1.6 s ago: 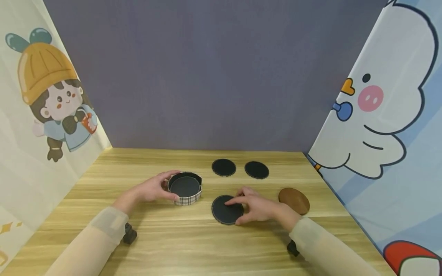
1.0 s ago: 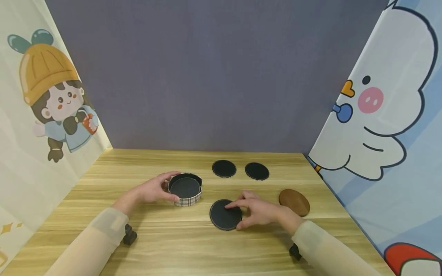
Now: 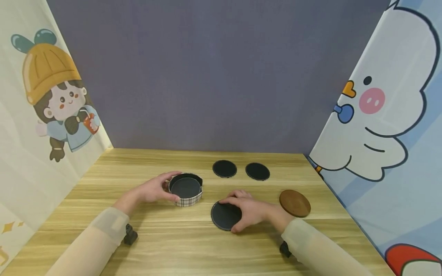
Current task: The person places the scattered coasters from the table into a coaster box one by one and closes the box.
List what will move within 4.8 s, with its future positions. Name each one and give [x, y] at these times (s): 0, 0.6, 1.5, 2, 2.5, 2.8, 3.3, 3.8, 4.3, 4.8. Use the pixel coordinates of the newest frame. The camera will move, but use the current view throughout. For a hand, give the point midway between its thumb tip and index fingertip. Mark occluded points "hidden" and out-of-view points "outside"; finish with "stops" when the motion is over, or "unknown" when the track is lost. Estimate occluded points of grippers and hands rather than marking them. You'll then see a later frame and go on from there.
black round coaster: [227, 215] [227, 206] [216, 187] [206, 185] [195, 184] [190, 184] [186, 185] stops
right hand: [227, 219] [227, 209] [216, 189] [205, 185] [194, 185] [189, 185] [186, 186] stops

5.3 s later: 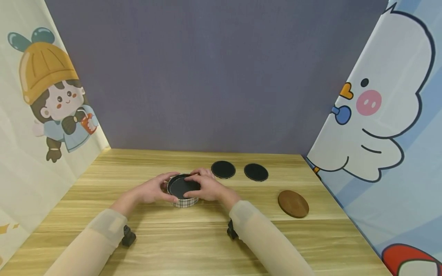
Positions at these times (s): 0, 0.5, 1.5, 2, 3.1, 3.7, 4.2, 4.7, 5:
black round coaster: [223, 169] [223, 169] [223, 169] [223, 169] [225, 182] [228, 194] [229, 200] stops
right hand: [185, 188] [191, 185] [229, 181] [222, 172] [225, 189] [229, 202] [230, 208] stops

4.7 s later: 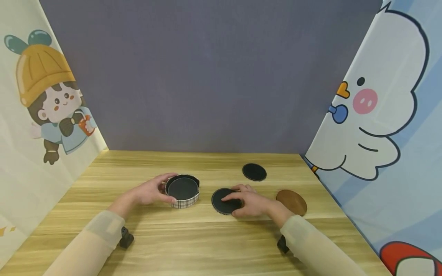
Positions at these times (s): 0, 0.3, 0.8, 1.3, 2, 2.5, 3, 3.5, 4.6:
black round coaster: [227, 201] [226, 201] [226, 203] [226, 203] [226, 204] [226, 204] [227, 203] [225, 192] [200, 185]
right hand: [229, 210] [228, 210] [229, 210] [226, 204] [226, 205] [227, 206] [228, 203] [226, 193] [200, 187]

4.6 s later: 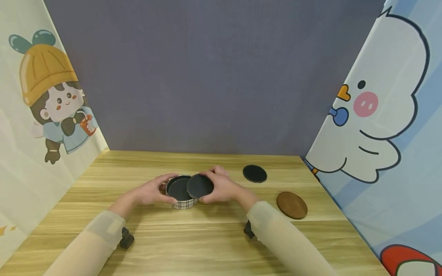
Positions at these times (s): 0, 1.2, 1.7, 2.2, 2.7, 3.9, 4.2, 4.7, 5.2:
black round coaster: [200, 186] [182, 187] stops
right hand: [201, 187] [182, 189] [181, 189] [182, 190] [184, 189] [238, 185] [251, 182] [265, 176] [262, 172]

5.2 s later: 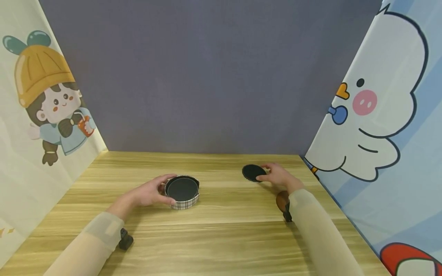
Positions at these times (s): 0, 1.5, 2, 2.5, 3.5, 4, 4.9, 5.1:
black round coaster: [254, 173] [251, 178] [249, 181] [245, 186] [237, 196] [236, 198] stops
right hand: [261, 172] [249, 181] [247, 184] [243, 190] [237, 201] [238, 203] [235, 203] [235, 201]

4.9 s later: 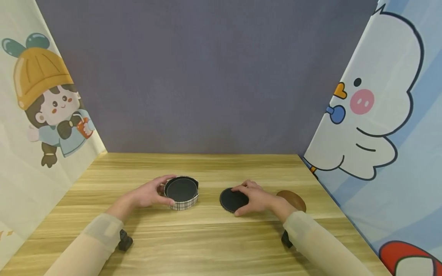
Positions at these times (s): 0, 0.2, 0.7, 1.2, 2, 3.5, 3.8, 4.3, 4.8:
black round coaster: [234, 200] [234, 200] [234, 200] [233, 199] [222, 189] [185, 188] [182, 189] stops
right hand: [234, 203] [234, 201] [234, 201] [233, 201] [221, 190] [184, 190] [181, 190] stops

